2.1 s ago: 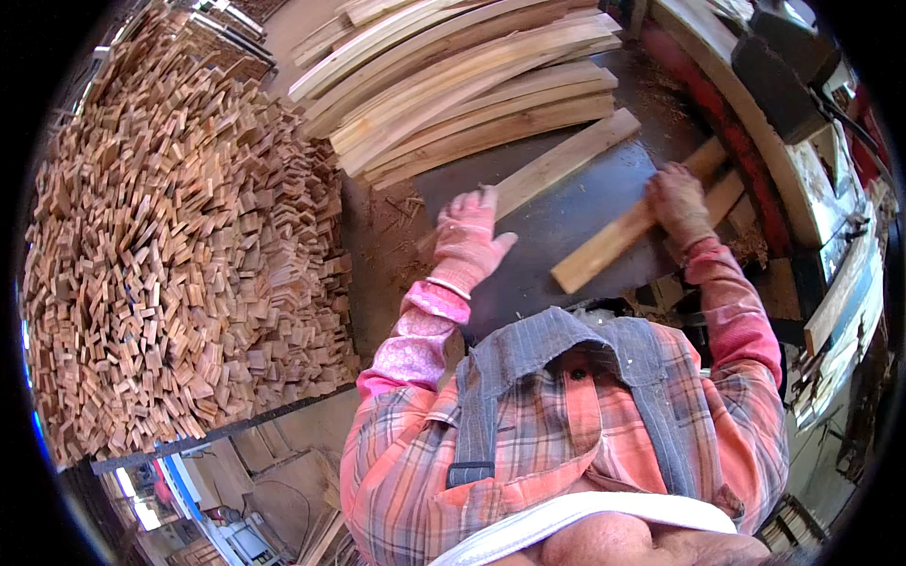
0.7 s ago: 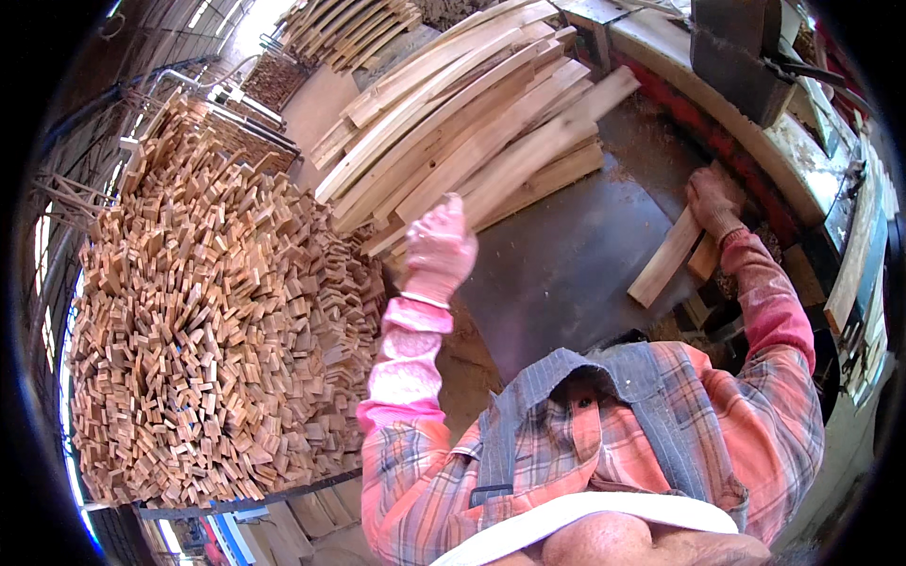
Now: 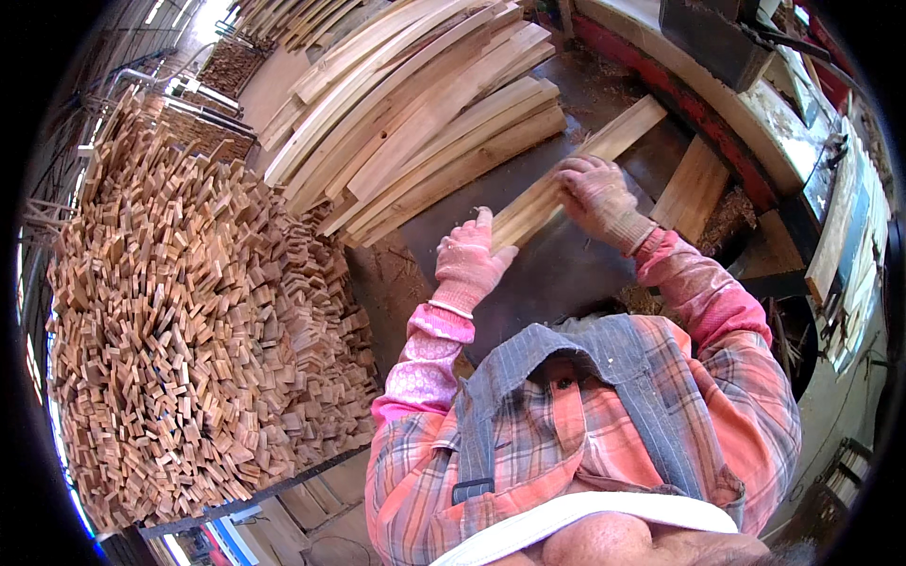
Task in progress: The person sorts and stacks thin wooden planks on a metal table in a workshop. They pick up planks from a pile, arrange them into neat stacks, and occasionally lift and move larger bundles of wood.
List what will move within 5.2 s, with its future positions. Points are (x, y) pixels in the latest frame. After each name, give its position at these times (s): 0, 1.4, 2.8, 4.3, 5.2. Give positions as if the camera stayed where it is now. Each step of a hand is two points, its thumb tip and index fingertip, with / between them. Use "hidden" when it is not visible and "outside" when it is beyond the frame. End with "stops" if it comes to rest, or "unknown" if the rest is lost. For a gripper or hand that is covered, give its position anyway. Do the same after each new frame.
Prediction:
pale wooden plank: hidden (599, 200) (473, 163) hidden hidden
knotty wooden plank: hidden hidden (574, 203) (462, 154) hidden
tan wooden plank: hidden hidden hidden (536, 200) (470, 180)
knotty wooden plank: hidden hidden hidden (636, 174) (538, 208)
left hand: (514, 255)/(485, 214) (453, 192)/(430, 164) (489, 237)/(476, 212) (471, 282)/(447, 265) (485, 290)/(458, 256)
right hand: (570, 198)/(566, 182) (597, 186)/(602, 179) (546, 231)/(540, 213) (517, 214)/(521, 205) (639, 140)/(641, 135)

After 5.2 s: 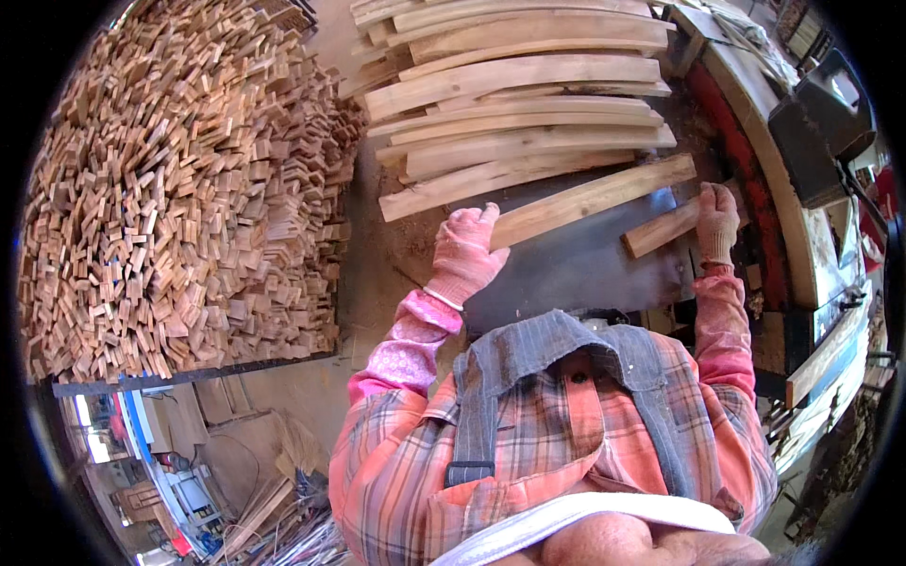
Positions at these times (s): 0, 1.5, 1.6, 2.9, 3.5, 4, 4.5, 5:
knotty wooden plank: (587, 201) (551, 147) (551, 147) hidden hidden hidden hidden hidden
tan wooden plank: (672, 225) (522, 201) (521, 204) hidden hidden hidden hidden hidden
pale wooden plank: hidden hidden hidden (622, 218) (577, 167) hidden hidden hidden
brown wooden plank: hidden hidden hidden hidden (683, 226) (660, 211) (684, 227) (706, 228)
long pale wooden plank: hidden hidden hidden (514, 117) (514, 117) (514, 118) (543, 142) (557, 153)
long tan wooden plank: hidden hidden hidden hidden hidden (530, 132) (550, 171) (557, 168)
left hand: (502, 253)/(492, 209) (427, 259)/(413, 244) (433, 260)/(417, 246) (491, 198)/(479, 178) (494, 224)/(475, 208) (351, 140)/(345, 147) (398, 205)/(400, 204) (472, 217)/(457, 175)
right hand: (697, 190)/(699, 186) (493, 209)/(495, 199) (500, 214)/(504, 205) (633, 208)/(637, 197) (596, 180)/(596, 171) (627, 199)/(636, 196) (687, 200)/(693, 197) (693, 203)/(701, 191)

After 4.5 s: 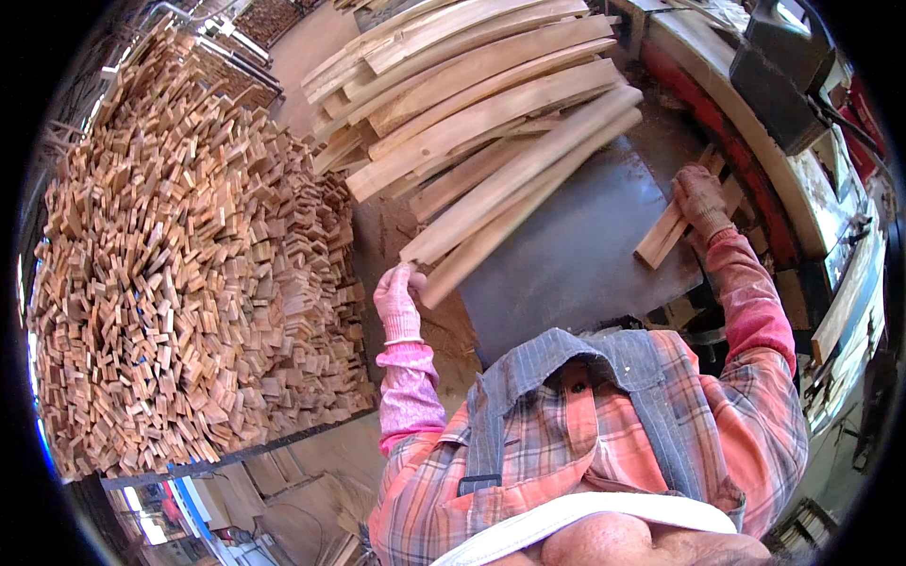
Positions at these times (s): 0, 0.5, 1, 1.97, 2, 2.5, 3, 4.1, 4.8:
brown wooden plank: (679, 212) (701, 207) hidden hidden hidden hidden hidden hidden hidden
long pale wooden plank: (521, 170) (536, 178) (586, 233) (576, 217) (578, 219) (538, 198) hidden hidden hidden
brown wooden plank: hidden hidden hidden (680, 242) (681, 242) (643, 238) (625, 207) (578, 214) (532, 138)
tan wooden plank: hidden hidden hidden hidden hidden hidden (670, 232) (681, 240) (579, 168)
left hand: (399, 264)/(401, 262) (470, 261)/(447, 224) (503, 273)/(507, 272) (532, 267)/(544, 272) (535, 270)/(546, 274) (501, 267)/(479, 232) (559, 272)/(542, 228) (495, 272)/(505, 286) (508, 234)/(492, 201)
right hand: (675, 185)/(681, 180) (682, 186)/(687, 171) (621, 201)/(617, 181) (672, 196)/(677, 192) (666, 198)/(670, 191) (651, 202)/(656, 195) (603, 212)/(605, 199) (687, 187)/(693, 184) (664, 203)/(666, 194)

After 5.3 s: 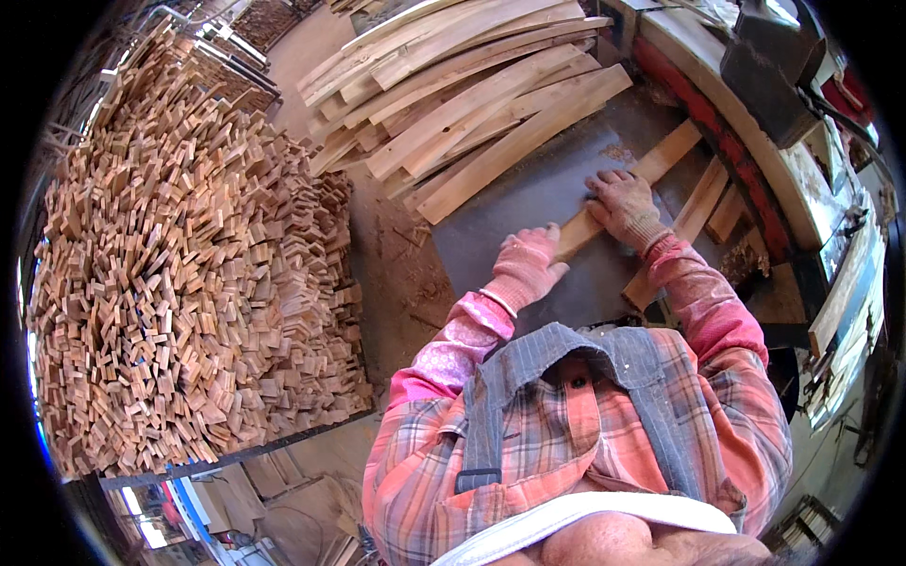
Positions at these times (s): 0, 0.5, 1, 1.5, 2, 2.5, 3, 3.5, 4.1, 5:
pale wooden plank: (623, 191) (562, 166) (500, 155) hidden hidden hidden hidden hidden hidden hidden
tan wooden plank: (682, 231) (662, 222) (611, 208) (494, 106) (484, 107) hidden hidden hidden hidden hidden
tan wooden plank: hidden hidden (690, 204) (654, 218) (608, 205) (521, 110) (508, 117) hidden hidden hidden
knotty wooden plank: hidden hidden hidden hidden (694, 195) (658, 225) (615, 194) (513, 113) hidden hidden
pale wooden plank: hidden hidden hidden hidden hidden hidden (700, 196) (660, 228) (588, 205) (598, 197)
tan wooden plank: hidden hidden hidden hidden hidden hidden hidden hidden (697, 202) (657, 234)
left hand: (555, 259)/(543, 227) (496, 225)/(483, 192) (539, 231)/(528, 194) (451, 179)/(424, 151) (552, 222)/(529, 183) (479, 180)/(457, 154) (545, 229)/(529, 207) (452, 164)/(441, 140) (509, 207)/(483, 172) (537, 258)/(526, 217)
right hand: (596, 205)/(594, 186) (663, 196)/(664, 188) (593, 200)/(596, 189) (657, 188)/(663, 184) (590, 201)/(593, 184) (664, 190)/(668, 186) (607, 195)/(603, 176) (670, 190)/(672, 184) (590, 196)/(593, 186) (662, 197)/(668, 192)

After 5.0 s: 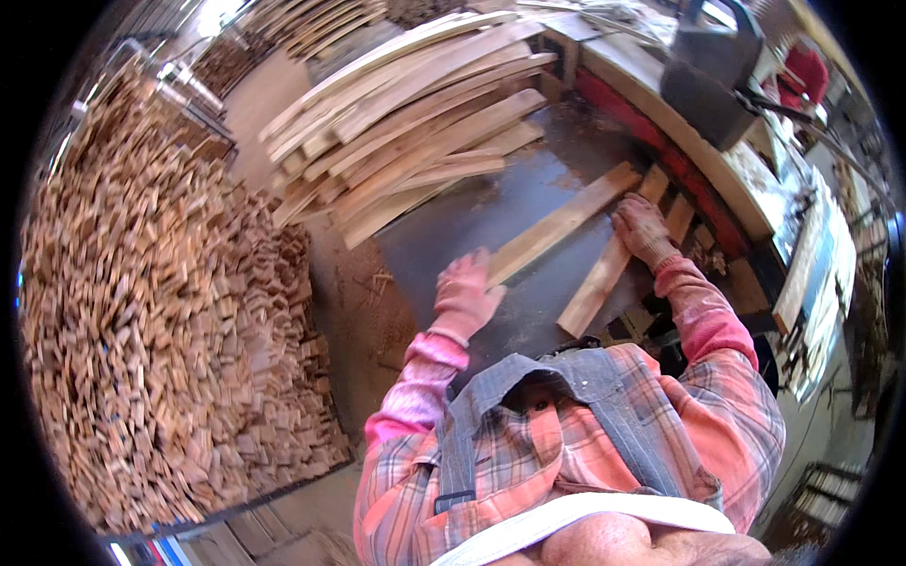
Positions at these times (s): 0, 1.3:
pale wooden plank: (555, 226) (500, 148)
left hand: (500, 291)/(486, 252) (452, 203)/(428, 165)
right hand: (616, 219)/(622, 214) (582, 243)/(581, 234)

